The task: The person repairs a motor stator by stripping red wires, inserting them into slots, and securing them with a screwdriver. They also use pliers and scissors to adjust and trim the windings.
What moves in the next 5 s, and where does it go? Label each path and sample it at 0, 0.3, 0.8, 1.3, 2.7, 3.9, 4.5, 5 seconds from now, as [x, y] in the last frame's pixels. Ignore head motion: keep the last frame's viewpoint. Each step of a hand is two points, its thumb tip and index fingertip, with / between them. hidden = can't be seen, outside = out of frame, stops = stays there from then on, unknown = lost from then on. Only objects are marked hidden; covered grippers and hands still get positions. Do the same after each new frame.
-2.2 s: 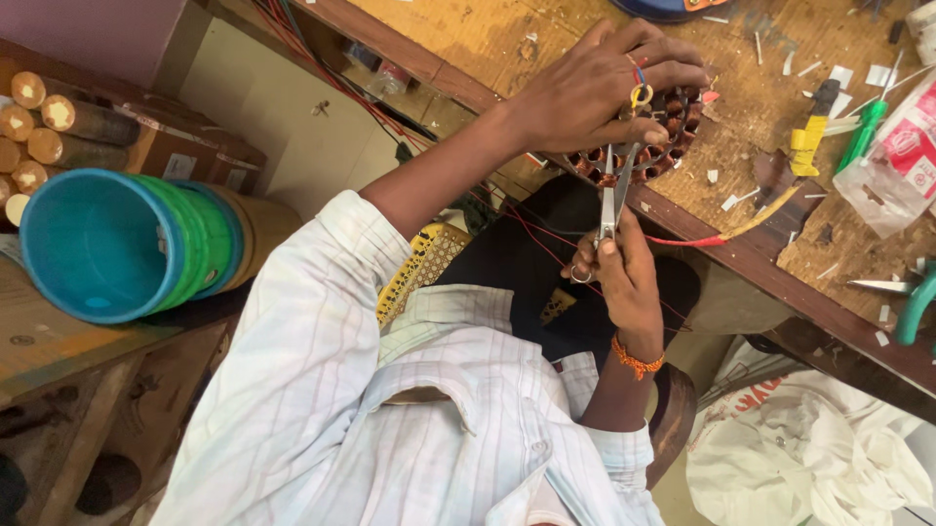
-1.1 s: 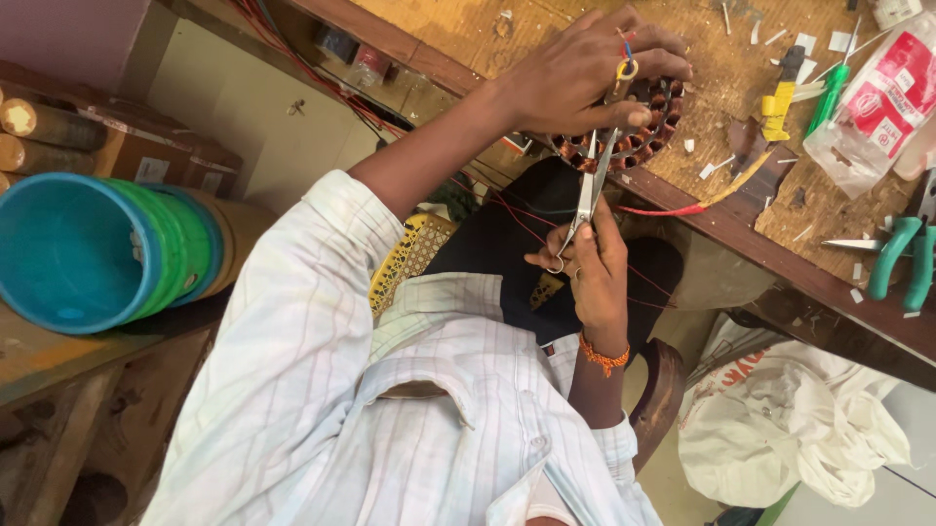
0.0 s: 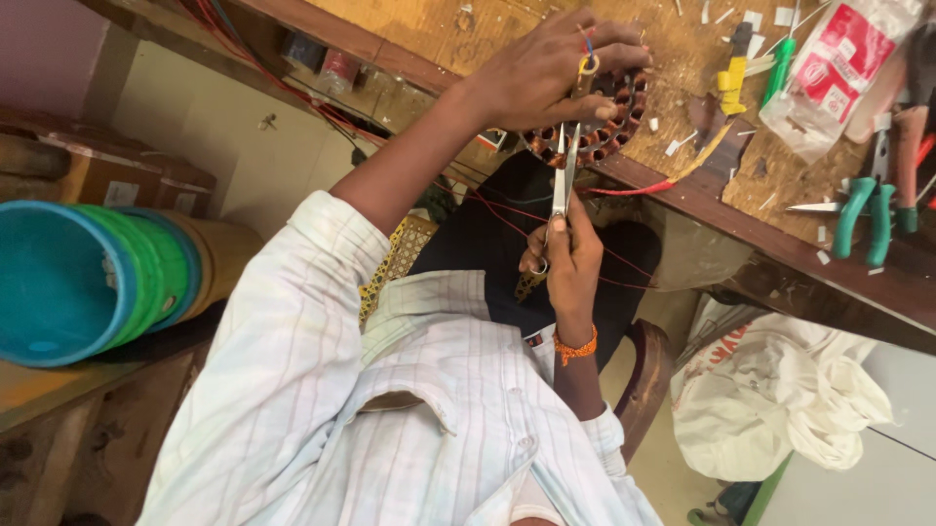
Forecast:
round motor stator with copper windings: [585, 107] [589, 104] [601, 97] [535, 64] [516, 85] [522, 82] [561, 101] [565, 135]
steel scissors: [559, 197] [565, 197] [665, 247] [809, 144] stops
small copper wire coil: hidden hidden hidden hidden [739, 189] [680, 23] stops
left hand: [619, 111]/[642, 51] [616, 112]/[644, 50] [630, 97]/[656, 3] [453, 35]/outside [441, 49]/[526, 30] [463, 66]/[491, 40] [574, 81]/[554, 46] [607, 110]/[593, 42]
right hand: [557, 214]/[561, 178] [560, 216]/[562, 177] [640, 268]/[668, 231] [663, 160]/[662, 133] [748, 204]/[739, 194] [576, 143]/[582, 148] [576, 141]/[586, 149] [605, 127]/[613, 135]

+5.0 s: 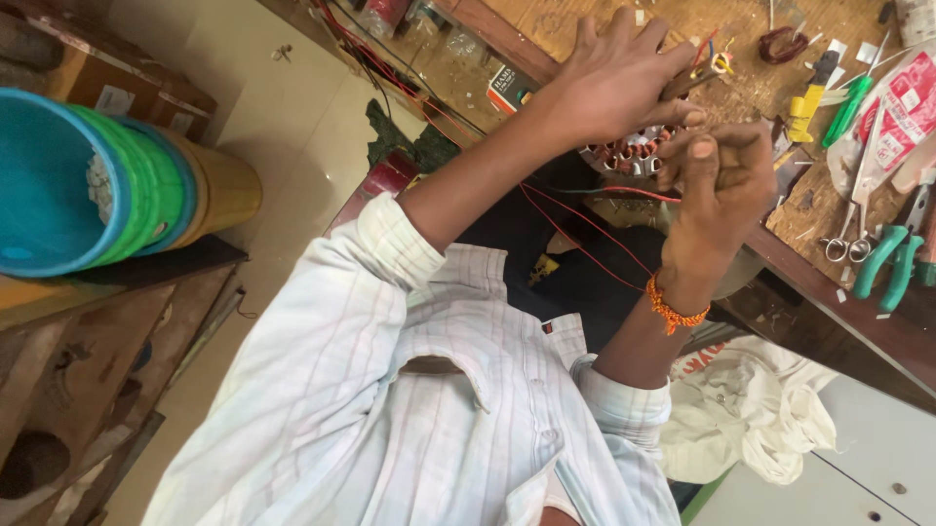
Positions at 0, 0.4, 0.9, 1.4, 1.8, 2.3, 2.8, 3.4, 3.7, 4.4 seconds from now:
round motor stator with copper windings: [638, 134] [643, 134] [639, 135] [641, 134] [642, 142] [639, 134] [659, 115] [681, 94] [689, 65] [676, 71]
left hand: [690, 118]/[691, 46] [693, 118]/[685, 49] [698, 114]/[689, 43] [704, 106]/[707, 38] stops
right hand: [702, 135]/[704, 145] [654, 166]/[667, 147] [640, 155]/[646, 149] [636, 161]/[643, 154] [651, 157]/[654, 147] [648, 152]/[640, 147] [701, 132]/[695, 126] [758, 73]/[755, 84] [829, 79]/[819, 40] [759, 114]/[740, 110]

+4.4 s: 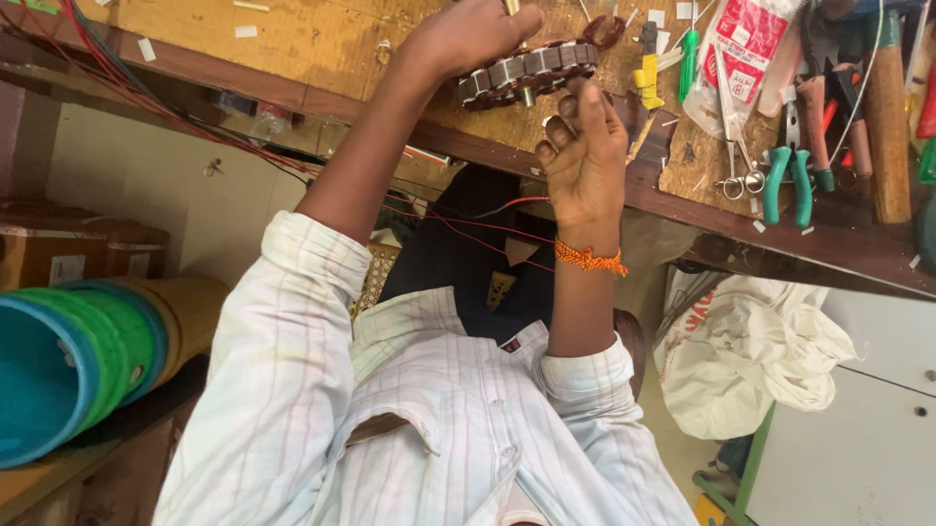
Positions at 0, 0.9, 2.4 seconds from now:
round motor stator with copper windings: [526, 73] [535, 159] [560, 158]
left hand: [533, 11]/[509, 26] [560, 123]/[500, 107] [569, 48]/[576, 100]
right hand: [594, 94]/[579, 94] [611, 210]/[610, 214] [575, 168]/[595, 133]

